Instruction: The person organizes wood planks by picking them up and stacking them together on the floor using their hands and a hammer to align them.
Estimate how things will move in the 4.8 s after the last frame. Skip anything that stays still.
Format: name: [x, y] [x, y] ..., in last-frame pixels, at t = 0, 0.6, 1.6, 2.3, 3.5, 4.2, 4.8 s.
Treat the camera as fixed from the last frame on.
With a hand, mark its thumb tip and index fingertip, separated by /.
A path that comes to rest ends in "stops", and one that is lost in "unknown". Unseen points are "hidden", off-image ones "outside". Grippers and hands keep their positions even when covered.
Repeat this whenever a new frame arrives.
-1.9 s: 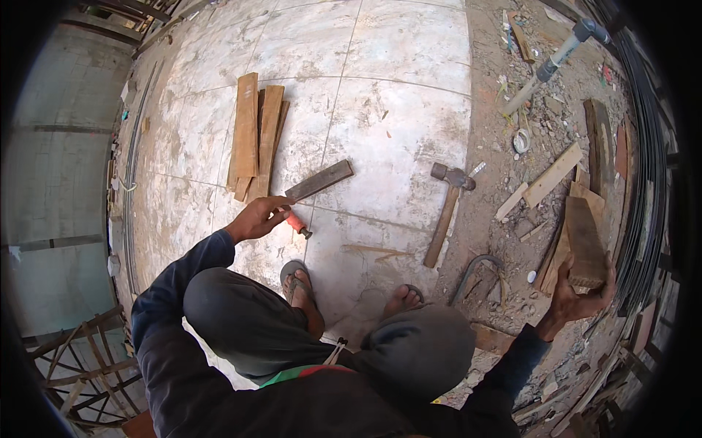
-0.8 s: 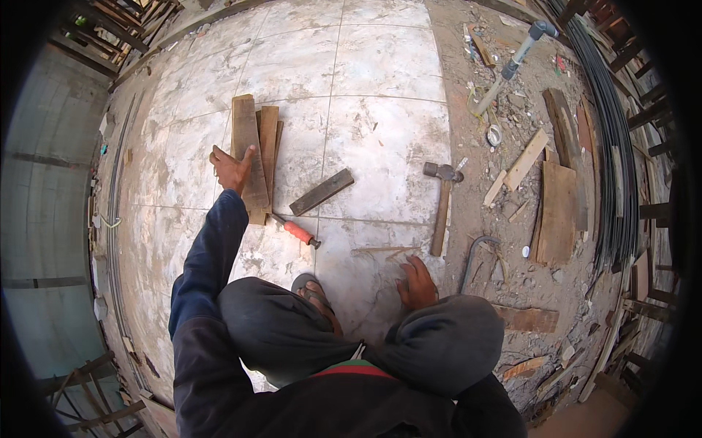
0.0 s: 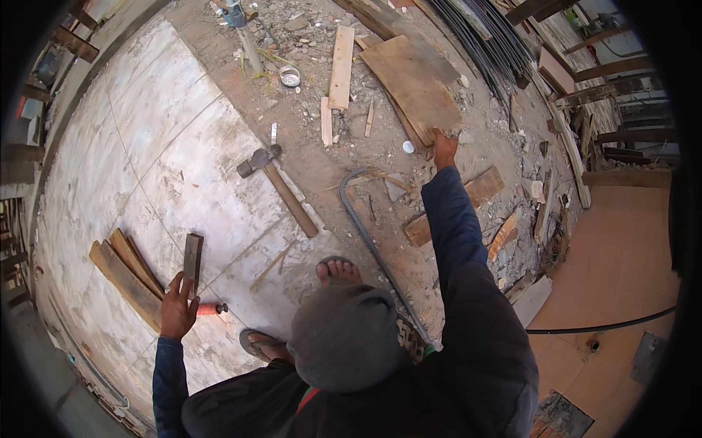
ball-peen hammer with wooden handle: [281, 188] [281, 188] [281, 188] [281, 188] [270, 183] [225, 234] [234, 164]
wide brown board with jagged end: [412, 90] [413, 81] [196, 223] [171, 240] [191, 241] stops
left hand: [197, 301]/[192, 280] [197, 308]/[190, 288] [183, 255]/[187, 252] [162, 263]/[161, 256] [194, 255]/[185, 257] [197, 256]/[186, 261] [197, 258]/[184, 265]
right hand: [435, 127]/[448, 131] [439, 105]/[435, 104] [251, 241]/[245, 233] [289, 255]/[298, 255] [272, 211]/[274, 206] [254, 258]/[255, 245] [228, 232]/[234, 215]

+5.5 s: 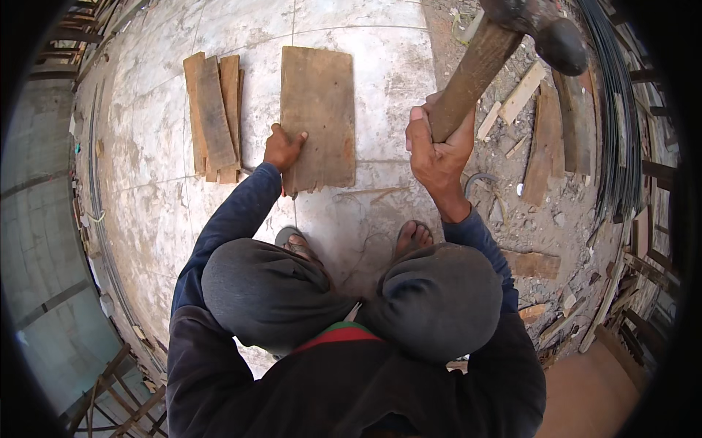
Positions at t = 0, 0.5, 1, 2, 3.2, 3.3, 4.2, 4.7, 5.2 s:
ball-peen hammer with wooden handle: [483, 64] [383, 129] [430, 128] [428, 132] [428, 132] [428, 132] [422, 129] [426, 140] [409, 145]
short dark rectangular block: [318, 137] [318, 137] [318, 137] [318, 137] [349, 121] [373, 108] [384, 116] [391, 121] [391, 121]
wide brown board with jagged end: [318, 118] [313, 113] [267, 113] [113, 249] [212, 146] [263, 105] [368, 104] [341, 91] [342, 98]
narrow brown wood strip: hidden [354, 121] [354, 121] [278, 102] stops
left hand: [305, 134]/[283, 133] [312, 133]/[291, 127] [259, 129]/[252, 121] [119, 284]/[119, 272] [199, 169]/[202, 163] [247, 124]/[244, 117] [368, 114]/[358, 114] [329, 103]/[336, 103] [333, 112]/[334, 109]
right hand: [418, 109]/[431, 101] [388, 171]/[395, 166] [387, 155]/[409, 130] [283, 143]/[265, 135] [345, 136]/[360, 122] [367, 123]/[384, 113] [412, 162]/[430, 150] [411, 167]/[422, 162] [397, 176]/[403, 171]

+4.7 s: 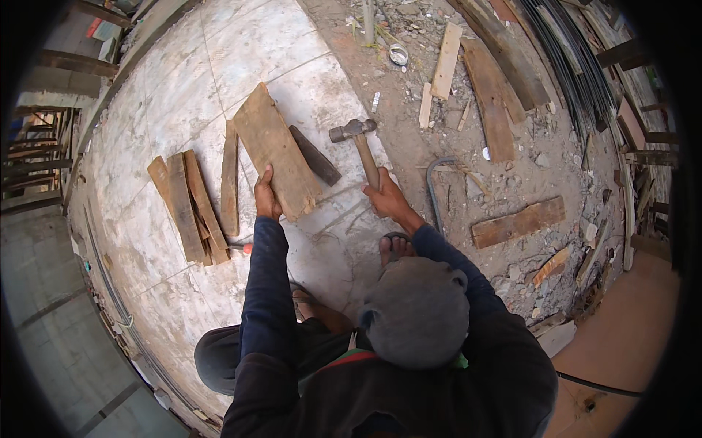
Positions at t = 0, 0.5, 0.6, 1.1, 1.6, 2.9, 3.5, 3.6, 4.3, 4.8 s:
ball-peen hammer with wooden handle: [365, 157] [351, 170] [359, 170] [374, 160] [342, 153] [336, 130] [346, 152] [351, 146] [400, 164] [400, 164]
wide brown board with jagged end: [276, 150] [278, 156] [290, 154] [311, 150] [312, 149] [316, 149] [306, 155] [304, 153] [278, 149] [243, 196]
split brown plank piece: hidden hidden hidden hidden hidden hidden [324, 121] [324, 121] [332, 104] [315, 101]
left hand: [270, 165]/[278, 161] [276, 172]/[277, 168] [287, 167]/[288, 164] [314, 161]/[304, 176] [316, 159]/[307, 175] [318, 170]/[310, 177] [323, 169]/[311, 173] [322, 170]/[311, 175] [282, 170]/[286, 162] [250, 212]/[257, 208]
right hand: [364, 187]/[374, 177] [353, 202]/[359, 194] [358, 203]/[363, 194] [374, 187]/[378, 181] [362, 184]/[363, 163] [356, 169]/[358, 147] [368, 187]/[372, 172] [367, 183]/[373, 170] [373, 126]/[384, 102] [360, 116]/[367, 103]

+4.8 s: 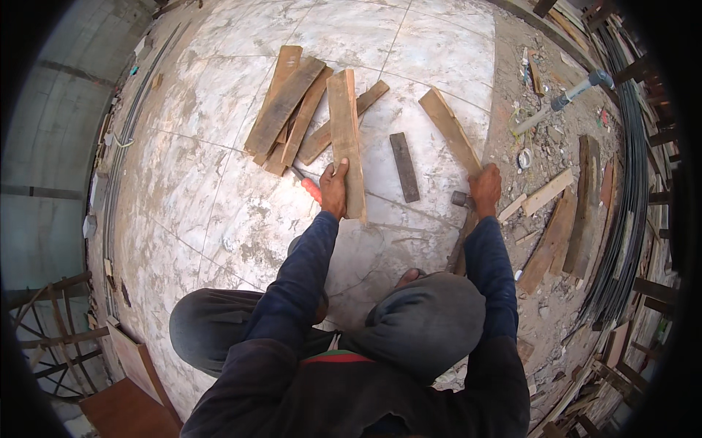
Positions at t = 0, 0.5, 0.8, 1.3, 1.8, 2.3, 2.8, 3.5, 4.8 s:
wide brown board with jagged end: [346, 142] [282, 148] [274, 132] [295, 112] [304, 109] stops
split brown plank piece: [452, 134] [368, 127] [323, 104] stops
thick reddish-brown plank: [547, 243] [547, 243] [547, 243] [547, 243] [547, 236] [555, 256] [489, 225] [419, 164] [422, 160]
left hand: [345, 160]/[349, 162] [287, 159]/[288, 159] [282, 150]/[274, 151] [285, 107]/[262, 109] [306, 86]/[317, 75] [329, 198]/[336, 190] [316, 163]/[326, 146] [391, 170]/[392, 143] [400, 179]/[403, 137]
right hand: [472, 175]/[485, 171] [367, 158]/[376, 150] [327, 184]/[333, 168] [453, 263]/[451, 261] [512, 270]/[533, 278] [543, 288]/[550, 285] [484, 284]/[482, 271] [416, 213]/[440, 208] [401, 210]/[430, 191]

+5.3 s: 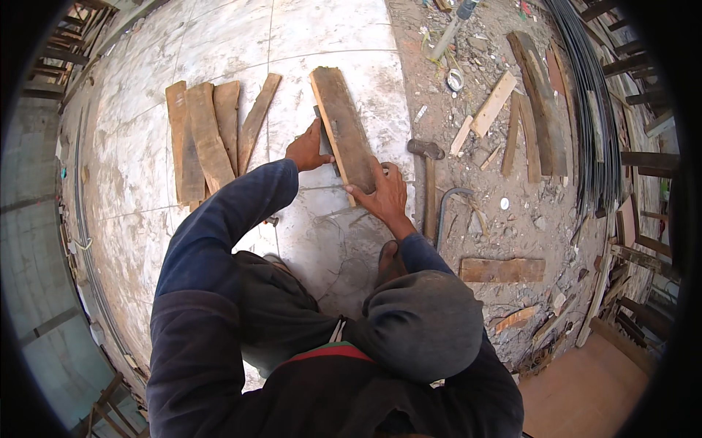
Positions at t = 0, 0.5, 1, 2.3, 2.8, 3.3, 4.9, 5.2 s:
ball-peen hammer with wooden handle: [429, 184] [428, 179] [435, 176] [431, 103] [367, 145] [405, 153] [403, 159] [403, 159]
short dark rectangular block: [326, 139] [261, 162] stops
thick reddish-brown plank: [343, 131] [344, 135] [344, 135] [344, 135] [344, 135] [301, 135] [183, 118] [188, 117]
thin split wood strip: hidden hidden hidden hidden [352, 135] [352, 135] [181, 107] [187, 109]
left hand: [333, 160]/[317, 117] [319, 171]/[320, 136] [307, 192]/[310, 168] [307, 171]/[301, 168] [272, 154]/[257, 156] [321, 173]/[298, 152] [206, 143]/[182, 133] [209, 146]/[189, 131]
right hand: [351, 189]/[375, 158] [420, 215]/[438, 202] [436, 191]/[433, 191] [406, 155]/[413, 146] [379, 186]/[386, 173] [405, 174]/[418, 160] [390, 224]/[394, 213] [466, 195]/[474, 191]

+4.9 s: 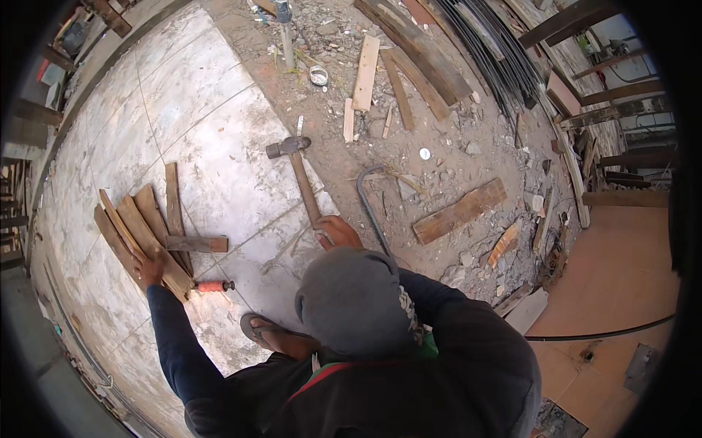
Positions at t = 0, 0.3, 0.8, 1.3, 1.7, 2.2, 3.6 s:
slim brown wooden stick: [397, 90] [397, 90] [402, 88] [430, 85] [420, 84] [329, 136] [414, 162]
flat brown wooden slat: [420, 84] [420, 84] [420, 84] [420, 84] [414, 90] [347, 128] hidden
left hand: [155, 246]/[132, 247] [158, 247]/[137, 243] [181, 253]/[178, 239] [192, 296]/[188, 282] [213, 284]/[210, 270] [297, 210]/[292, 197] [221, 265]/[228, 234]
right hand: [325, 237]/[324, 226] [383, 173]/[390, 164] [401, 122]/[416, 117] [430, 123]/[442, 118] [427, 122]/[442, 119] [355, 187]/[347, 189] [403, 211]/[416, 206]

